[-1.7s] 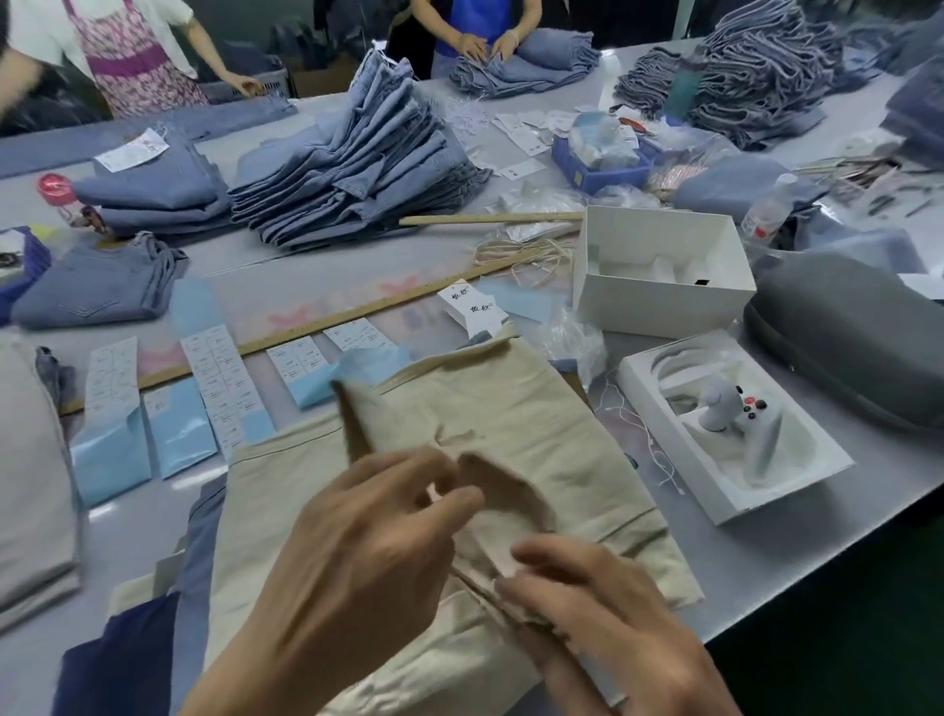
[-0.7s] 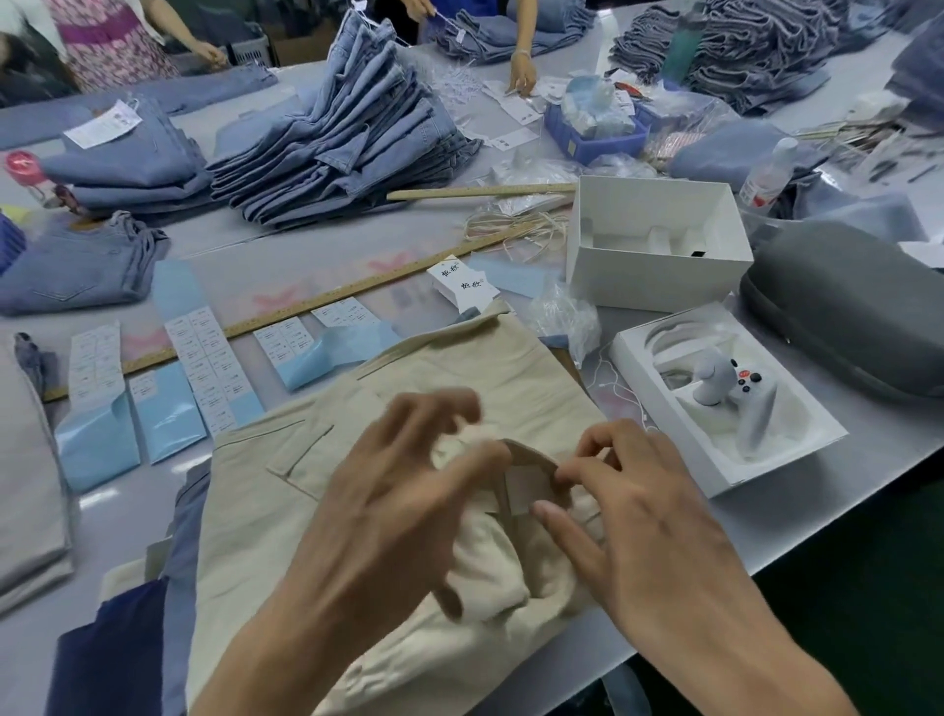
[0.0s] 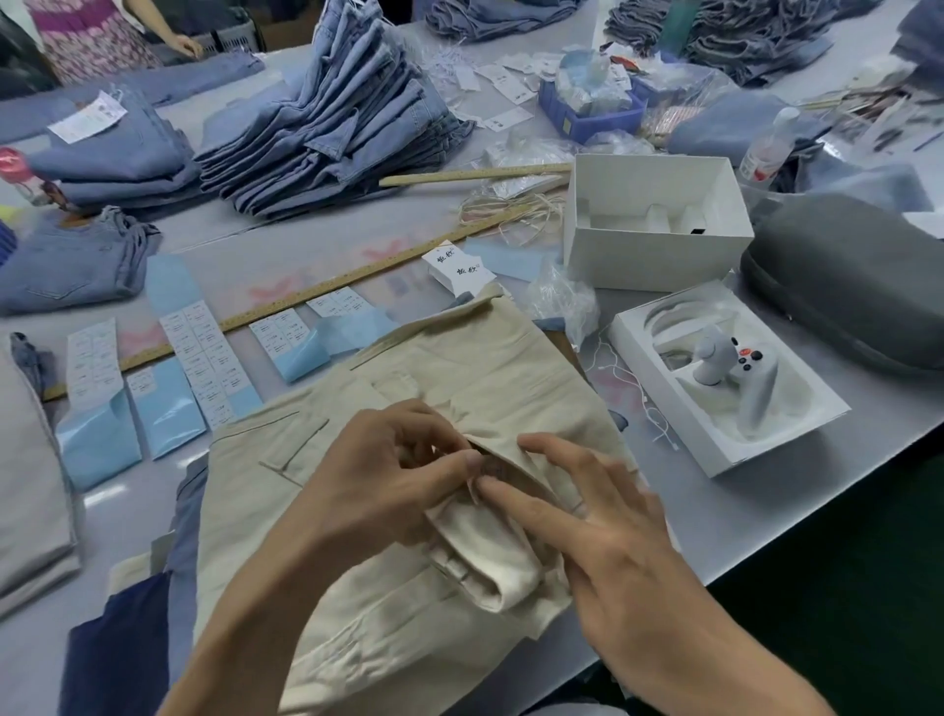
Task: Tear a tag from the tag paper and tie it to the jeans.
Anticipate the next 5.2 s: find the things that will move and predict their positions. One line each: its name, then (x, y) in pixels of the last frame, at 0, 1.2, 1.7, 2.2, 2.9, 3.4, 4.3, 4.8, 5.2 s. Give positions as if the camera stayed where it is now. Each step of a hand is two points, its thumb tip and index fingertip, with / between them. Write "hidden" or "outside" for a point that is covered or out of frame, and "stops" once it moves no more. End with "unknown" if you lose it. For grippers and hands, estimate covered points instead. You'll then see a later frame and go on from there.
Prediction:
beige jeans: (413, 502) (417, 497) (410, 496) (457, 446) (471, 455) stops
small white size sticker: hidden hidden hidden hidden hidden (364, 335) (384, 353) hidden hidden
left hand: (479, 455)/(479, 465) (448, 401)/(425, 325) (524, 450)/(499, 423) (416, 355)/(424, 368) (292, 365)/(294, 366) (359, 333)/(372, 323) (394, 356)/(381, 343) (387, 353)/(376, 356) (388, 340)/(383, 346)
right hand: (564, 556)/(482, 480) (667, 401)/(651, 377) unknown

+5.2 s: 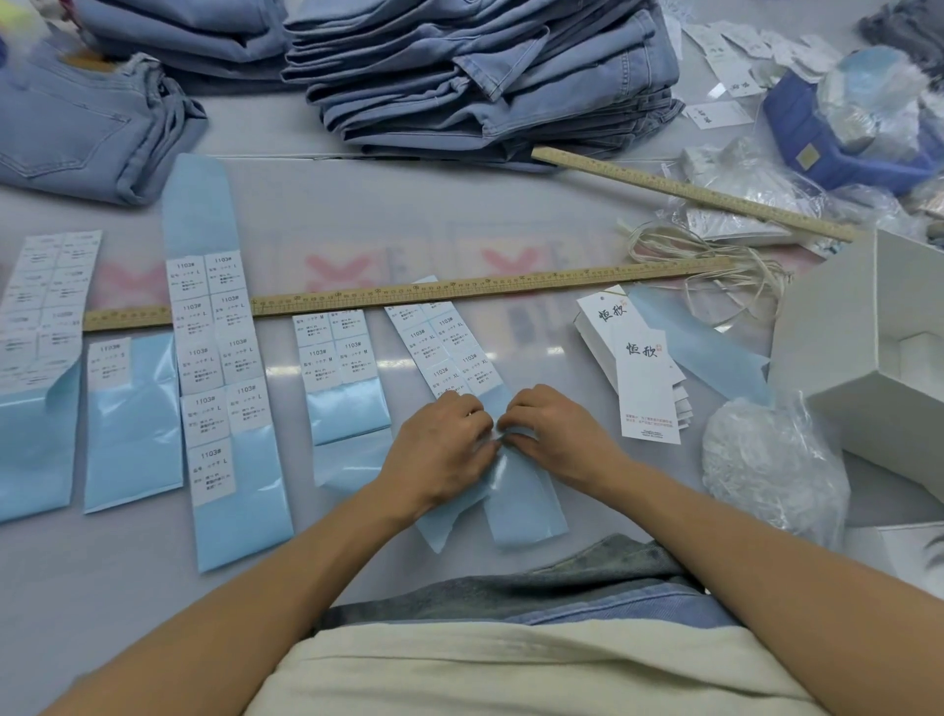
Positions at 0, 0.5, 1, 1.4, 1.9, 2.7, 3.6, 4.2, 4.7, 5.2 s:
white paper hang tag: (646, 384) (646, 384) (646, 384) (646, 384) (646, 384) (648, 380) (658, 376) outside outside outside
small white size sticker: hidden hidden hidden (522, 398) (706, 455) (824, 494) (874, 479) outside outside outside
left hand: (499, 431)/(485, 429) (488, 420)/(479, 430) (415, 333)/(406, 362) (503, 393)/(505, 399) (708, 499)/(715, 482) (622, 387)/(611, 376) (623, 395)/(622, 381) outside outside outside
right hand: (506, 428)/(504, 426) (505, 430)/(504, 426) (492, 353)/(489, 371) (526, 393)/(536, 400) (715, 474)/(749, 474) (841, 508)/(834, 514) (892, 491)/(885, 495) outside outside outside

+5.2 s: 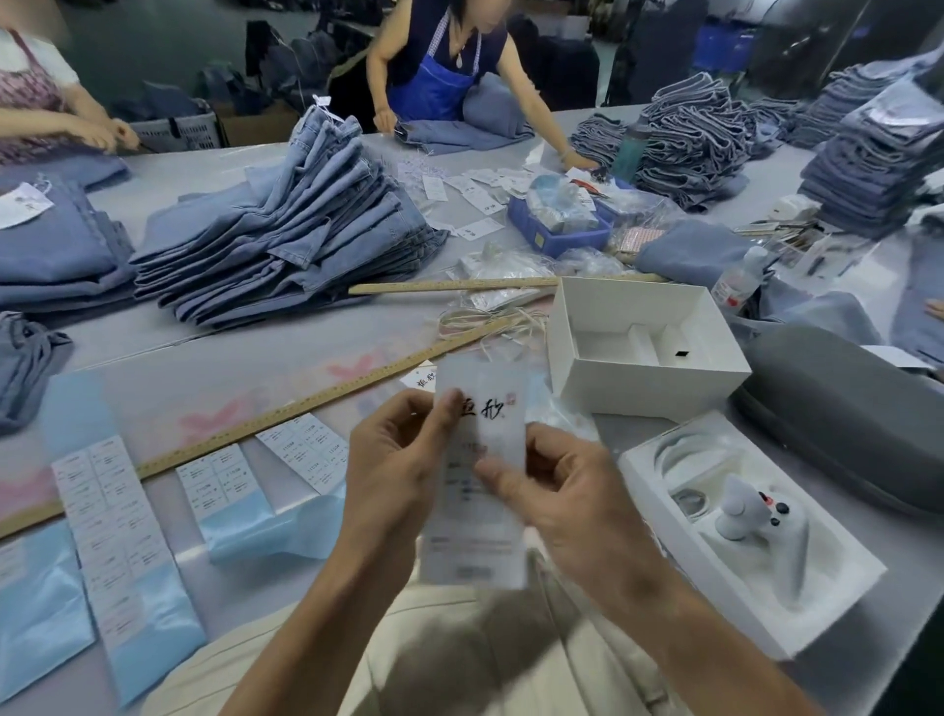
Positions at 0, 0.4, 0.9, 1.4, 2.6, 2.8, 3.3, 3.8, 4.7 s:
beige jeans: (457, 642) (457, 642) (457, 642) (457, 642) (457, 642) (457, 642) (457, 642) (452, 713) outside
white paper hang tag: (478, 472) (454, 568) (462, 552) (482, 506) (450, 633) (403, 596) (551, 656) outside outside
small white size sticker: (476, 480) (450, 563) (457, 558) (478, 510) (450, 635) hidden hidden hidden hidden
thin white tag string: hidden hidden (600, 494) (581, 422) (461, 459) (431, 438) (639, 428) (599, 602) outside
left hand: (462, 395)/(468, 417) (457, 453)/(459, 457) (468, 469)/(455, 443) (452, 433)/(462, 427) (461, 496)/(463, 471) (334, 394)/(350, 402) (636, 392)/(637, 374) outside outside
right hand: (476, 465)/(470, 442) (636, 497)/(633, 496) (596, 523)/(590, 524) (593, 430)/(591, 421) (467, 488)/(482, 464) (520, 452)/(521, 415) (657, 429)/(653, 398) outside outside

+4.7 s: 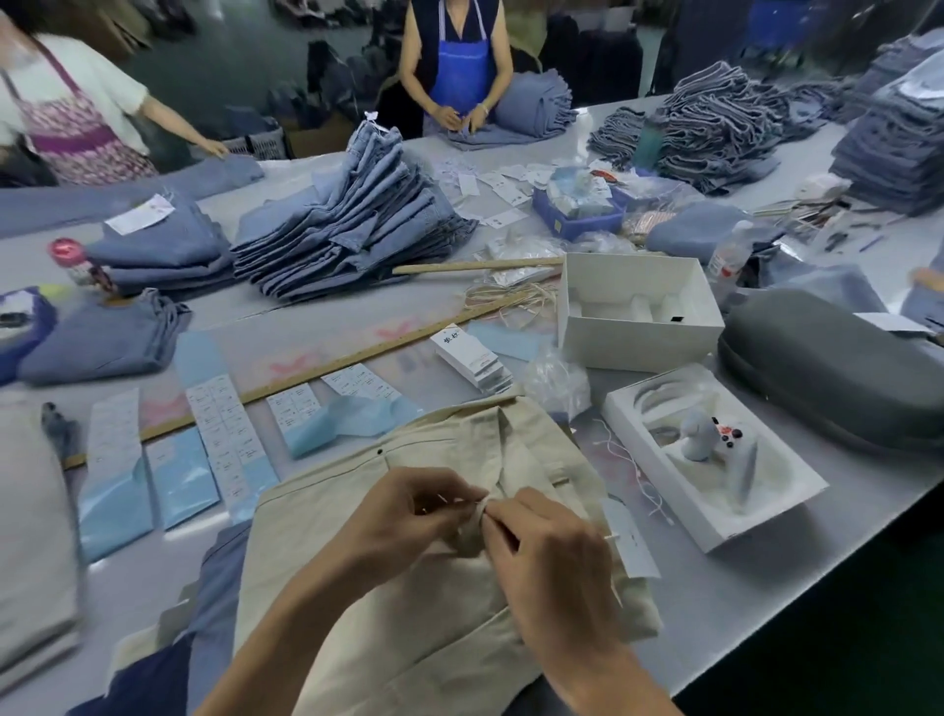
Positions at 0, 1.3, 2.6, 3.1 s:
beige jeans: (435, 568) (363, 627) stops
white paper hang tag: (627, 539) (591, 488) (504, 534) (503, 533)
thin white tag string: (485, 506) (445, 473) (495, 479) (497, 481)
left hand: (469, 510)/(486, 504) (377, 394)/(387, 398) (491, 472)/(483, 447) (505, 475)/(473, 447)
right hand: (488, 523)/(494, 534) (514, 433)/(523, 441) (501, 477)/(495, 471) (504, 481)/(494, 479)

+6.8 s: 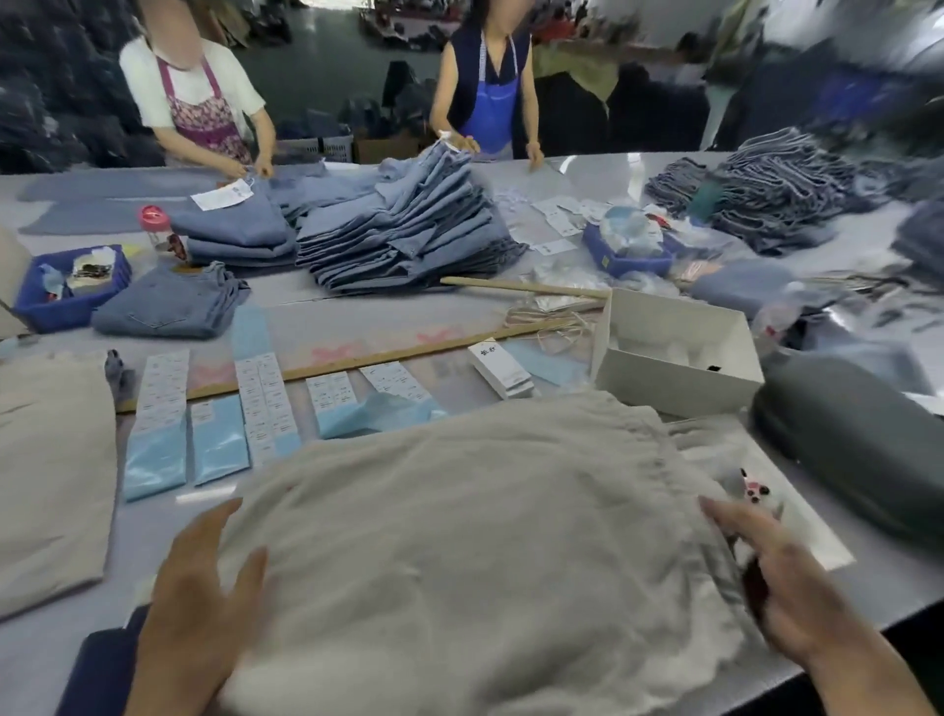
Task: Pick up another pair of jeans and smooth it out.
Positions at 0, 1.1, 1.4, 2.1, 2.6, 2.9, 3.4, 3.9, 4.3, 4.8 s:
light grey jeans: (479, 561) (478, 556) (466, 557) (458, 552) (462, 544) (439, 548) (444, 552) (451, 556) (450, 551) (468, 554)
left hand: (265, 560)/(235, 506) (553, 459)/(483, 389) (518, 458)/(515, 461) (560, 484)/(591, 440) (573, 507)/(567, 517) (540, 475)/(560, 454) (481, 372)/(507, 393) (552, 366)/(559, 387) (510, 356)/(528, 349) (577, 370)/(597, 351)
right hand: (700, 507)/(665, 489) (655, 495)/(619, 476) (661, 476)/(612, 453) (680, 459)/(660, 443) (561, 400)/(549, 336) (545, 355)/(560, 369) (529, 374)/(530, 332) (622, 463)/(622, 441) (582, 503)/(575, 497) (672, 564)/(651, 545)

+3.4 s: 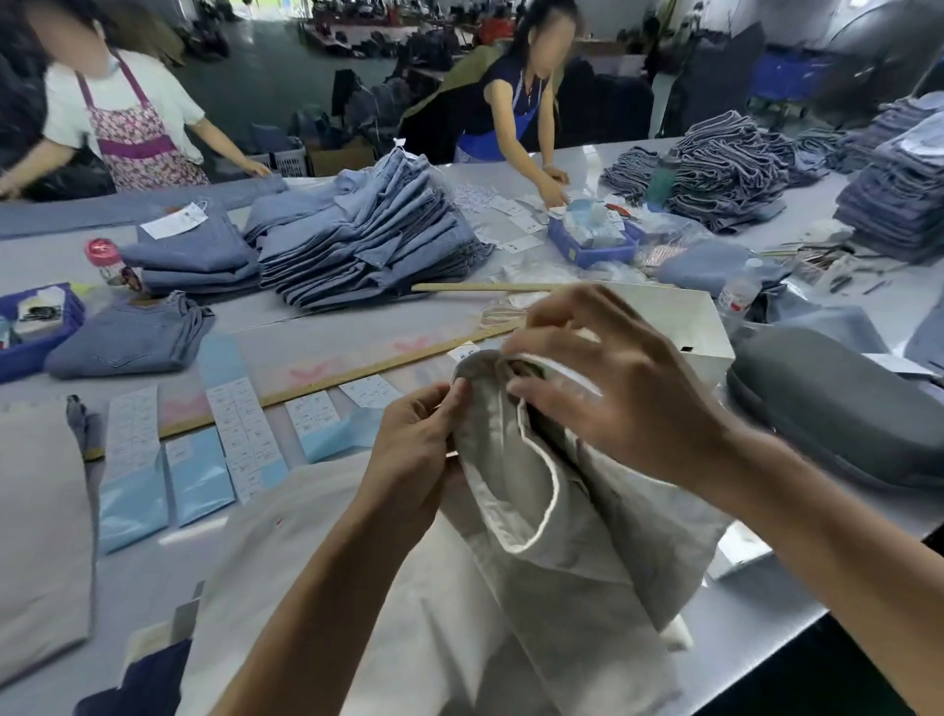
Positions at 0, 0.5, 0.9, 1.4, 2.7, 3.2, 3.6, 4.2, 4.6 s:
light grey jeans: (450, 568) (456, 570) (453, 566) (471, 569) (466, 581) (487, 567) (479, 552) (438, 533) (400, 479)
left hand: (466, 381)/(494, 399) (536, 367)/(544, 387) (493, 361)/(510, 353) (561, 370)/(579, 350) (626, 545)/(621, 556) (388, 457)/(390, 441) (598, 527)/(582, 433) (482, 551)/(507, 573) (440, 446)/(452, 433)
right hand: (515, 380)/(512, 338) (613, 456)/(611, 433) (580, 500)/(572, 495) (672, 549)/(650, 533) (649, 537)/(641, 552) (747, 499)/(736, 496) (725, 454)/(711, 431) (605, 416)/(597, 393) (399, 365)/(390, 368)

